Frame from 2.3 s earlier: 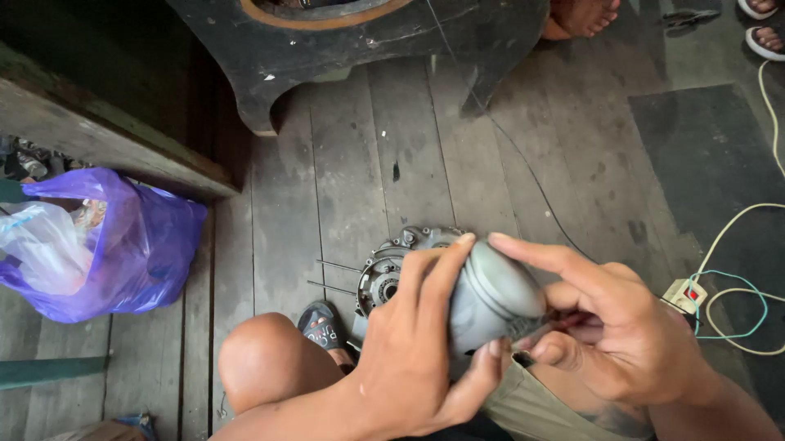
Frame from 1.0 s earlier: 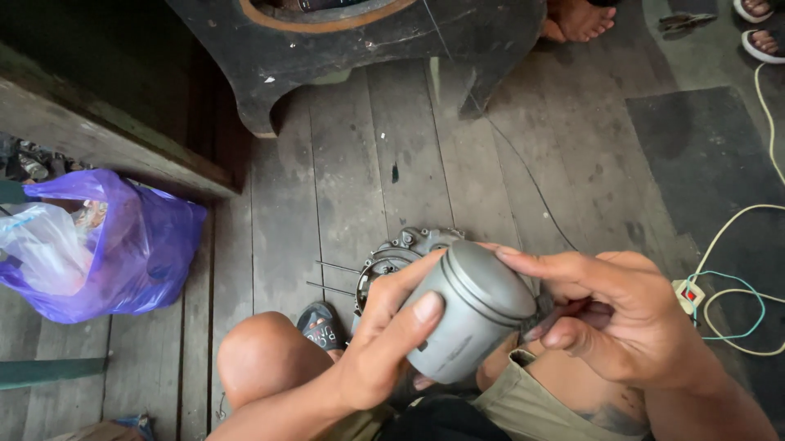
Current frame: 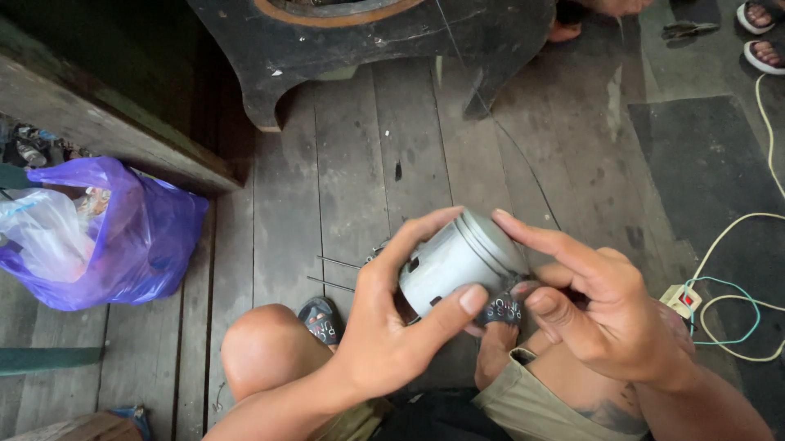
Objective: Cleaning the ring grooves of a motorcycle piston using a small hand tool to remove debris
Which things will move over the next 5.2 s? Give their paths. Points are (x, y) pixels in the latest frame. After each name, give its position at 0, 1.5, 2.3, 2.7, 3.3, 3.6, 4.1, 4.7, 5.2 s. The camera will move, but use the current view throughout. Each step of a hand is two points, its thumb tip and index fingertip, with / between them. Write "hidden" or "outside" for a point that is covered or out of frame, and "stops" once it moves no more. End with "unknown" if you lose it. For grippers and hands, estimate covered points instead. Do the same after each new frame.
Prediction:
silver metal piston: (457, 267) (481, 254) (488, 278) (477, 269) (476, 276) (477, 292) (453, 279) (463, 276) (522, 286)
small red-handled brush: (540, 289) (544, 272) (559, 311) (570, 293) (554, 298) (562, 316) (553, 300) (553, 302) (584, 296)
left hand: (479, 291)/(466, 218) (488, 308)/(472, 213) (458, 261)/(508, 225) (472, 294)/(493, 246) (493, 306)/(450, 220) (500, 335)/(460, 227) (472, 318)/(460, 213) (488, 316)/(461, 208) (526, 313)/(501, 218)
right hand: (535, 297)/(502, 220) (547, 276)/(524, 212) (551, 323)/(530, 246) (553, 301)/(532, 236) (538, 304)/(534, 235) (550, 332)/(542, 256) (534, 308)/(514, 247) (536, 318)/(520, 241) (595, 306)/(566, 221)

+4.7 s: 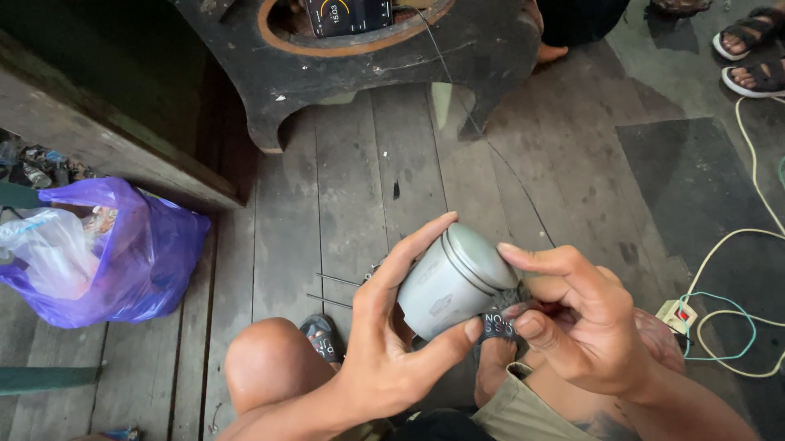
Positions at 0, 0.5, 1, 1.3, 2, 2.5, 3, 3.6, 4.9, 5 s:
silver metal piston: (455, 283) (506, 289) (584, 314) (573, 327) (504, 218) (504, 239) (491, 255) (502, 246) (501, 252) (499, 261)
small red-handled brush: (540, 309) (568, 302) (660, 338) (625, 340) (560, 247) (559, 259) (556, 255) (557, 308) (565, 243) (570, 272)
left hand: (477, 320)/(452, 221) (512, 315)/(484, 227) (627, 361)/(564, 236) (627, 382)/(561, 248) (531, 253)/(484, 185) (513, 288)/(487, 232) (492, 298)/(501, 251) (500, 288)/(494, 241) (489, 268)/(510, 238) (499, 281)/(504, 242)
right hand: (524, 323)/(509, 252) (577, 310)/(550, 233) (676, 358)/(632, 255) (631, 342)/(615, 262) (565, 250)/(555, 199) (568, 261)/(542, 212) (563, 266)/(562, 247) (524, 313)/(529, 291) (533, 238)/(538, 228) (524, 266)/(526, 251)

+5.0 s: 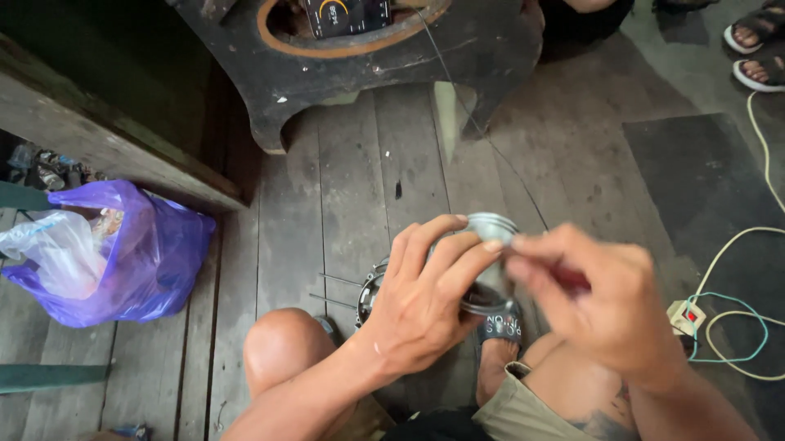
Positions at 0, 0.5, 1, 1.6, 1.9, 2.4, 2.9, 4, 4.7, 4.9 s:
silver metal piston: (488, 263) (499, 291) (485, 260) (480, 267) (445, 240) (441, 238) (436, 241) (449, 246) (453, 246) (465, 256)
small red-handled brush: (562, 274) (557, 280) (544, 251) (541, 246) (531, 272) (544, 257) (545, 267) (537, 291) (509, 282) (516, 287)
left hand: (490, 283)/(492, 244) (499, 329)/(471, 275) (496, 300)/(444, 209) (487, 305)/(462, 193) (450, 267)/(439, 180) (429, 243)/(458, 187) (430, 258)/(442, 197) (465, 268)/(451, 206) (457, 261)/(453, 207) (472, 271)/(467, 217)
right hand: (515, 268)/(517, 253) (564, 285)/(548, 272) (550, 253)/(539, 250) (559, 251)/(548, 241) (524, 272)/(519, 281) (549, 259)/(556, 225) (525, 266)/(528, 247) (495, 299)/(499, 290) (527, 313)/(489, 277) (512, 303)/(497, 299)

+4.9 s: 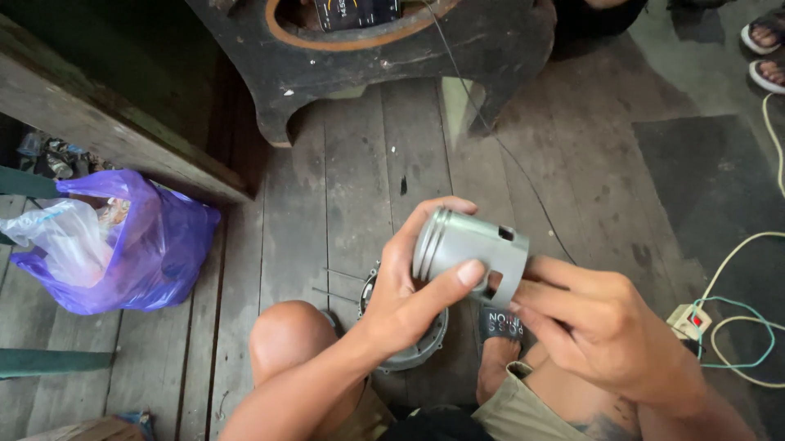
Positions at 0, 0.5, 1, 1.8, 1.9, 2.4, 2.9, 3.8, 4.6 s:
silver metal piston: (471, 254) (470, 257) (475, 258) (443, 242) (437, 237) (435, 243) (425, 242) (433, 238) (472, 269)
small red-handled brush: (521, 287) (522, 296) (522, 290) (527, 241) (507, 268) (506, 247) (501, 293) (551, 276) (537, 278)
left hand: (478, 269)/(474, 214) (472, 265)/(470, 218) (483, 255)/(473, 227) (449, 238)/(441, 211) (439, 223)/(440, 210) (437, 224)/(446, 222) (416, 228)/(431, 208) (438, 219)/(442, 223) (489, 275)/(467, 238)
right hand: (518, 302)/(501, 298) (553, 312)/(512, 289) (531, 309)/(494, 309) (576, 269)/(541, 246) (558, 300)/(517, 269) (551, 277)/(521, 244) (540, 311)/(510, 295) (554, 254)/(528, 286) (524, 265)/(530, 275)

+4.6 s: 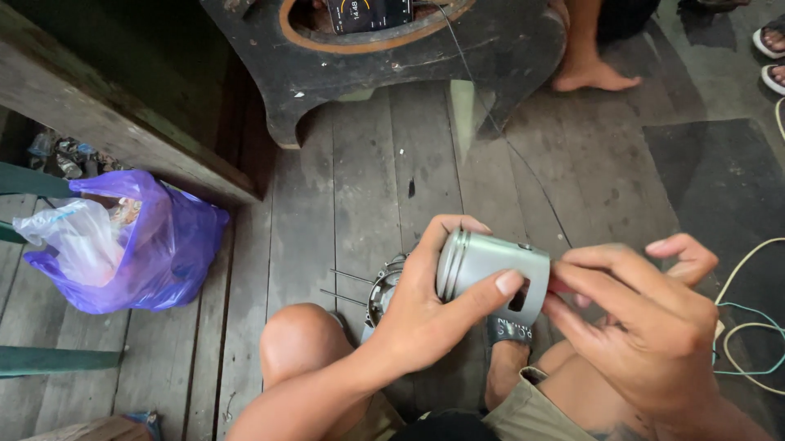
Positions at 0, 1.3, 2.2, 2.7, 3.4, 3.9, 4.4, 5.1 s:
silver metal piston: (493, 274) (492, 277) (478, 257) (462, 247) (473, 252) (490, 271) (485, 277) (516, 287)
small red-handled brush: (559, 284) (598, 304) (552, 287) (534, 278) (550, 277) (564, 307) (629, 346) (606, 286)
left hand: (512, 281)/(487, 242) (522, 307)/(480, 233) (496, 303)/(466, 211) (466, 295)/(478, 203) (479, 284)/(473, 205) (507, 306)/(510, 233) (491, 296)/(514, 236) (537, 338)/(523, 245)
right hand: (545, 271)/(551, 281) (556, 289)/(579, 286) (566, 296)/(546, 275) (563, 277)/(542, 257) (571, 296)/(546, 248) (567, 329)/(538, 240) (710, 398)/(595, 244) (608, 285)/(584, 242)

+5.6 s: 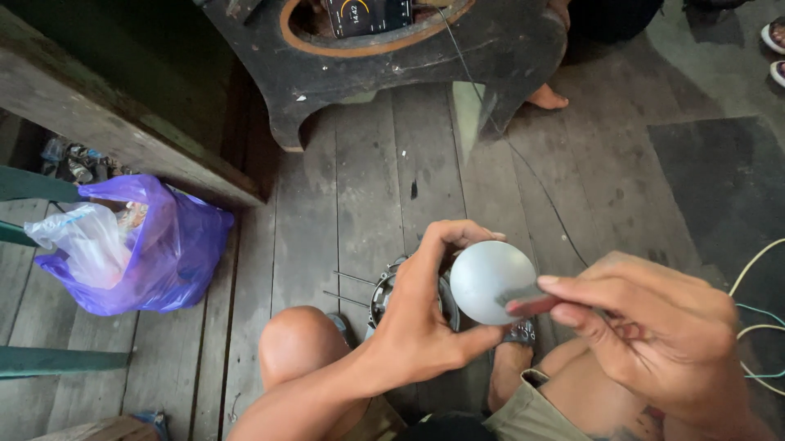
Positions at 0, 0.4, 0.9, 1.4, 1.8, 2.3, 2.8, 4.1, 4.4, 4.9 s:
silver metal piston: (493, 283) (488, 272) (480, 265) (483, 263) (480, 263) (488, 277) (490, 278) (488, 275) (485, 273) (481, 275)
small red-handled brush: (554, 306) (572, 274) (551, 281) (546, 283) (534, 295) (539, 297) (535, 307) (532, 304) (533, 306) (560, 282)
left hand: (513, 318)/(487, 240) (494, 315)/(477, 236) (491, 297)/(468, 230) (495, 300)/(470, 232) (488, 301)/(468, 231) (493, 317)/(499, 239) (497, 310)/(497, 239) (497, 309)/(500, 237) (493, 307)/(493, 233) (517, 318)/(488, 228)
right hand: (561, 301)/(549, 280) (570, 270)/(570, 258) (542, 284)/(538, 269) (543, 286)/(541, 272) (532, 295)/(526, 278) (534, 295)/(529, 280) (537, 312)/(529, 291) (531, 309)/(526, 292) (534, 310)/(525, 292) (547, 284)/(546, 267)

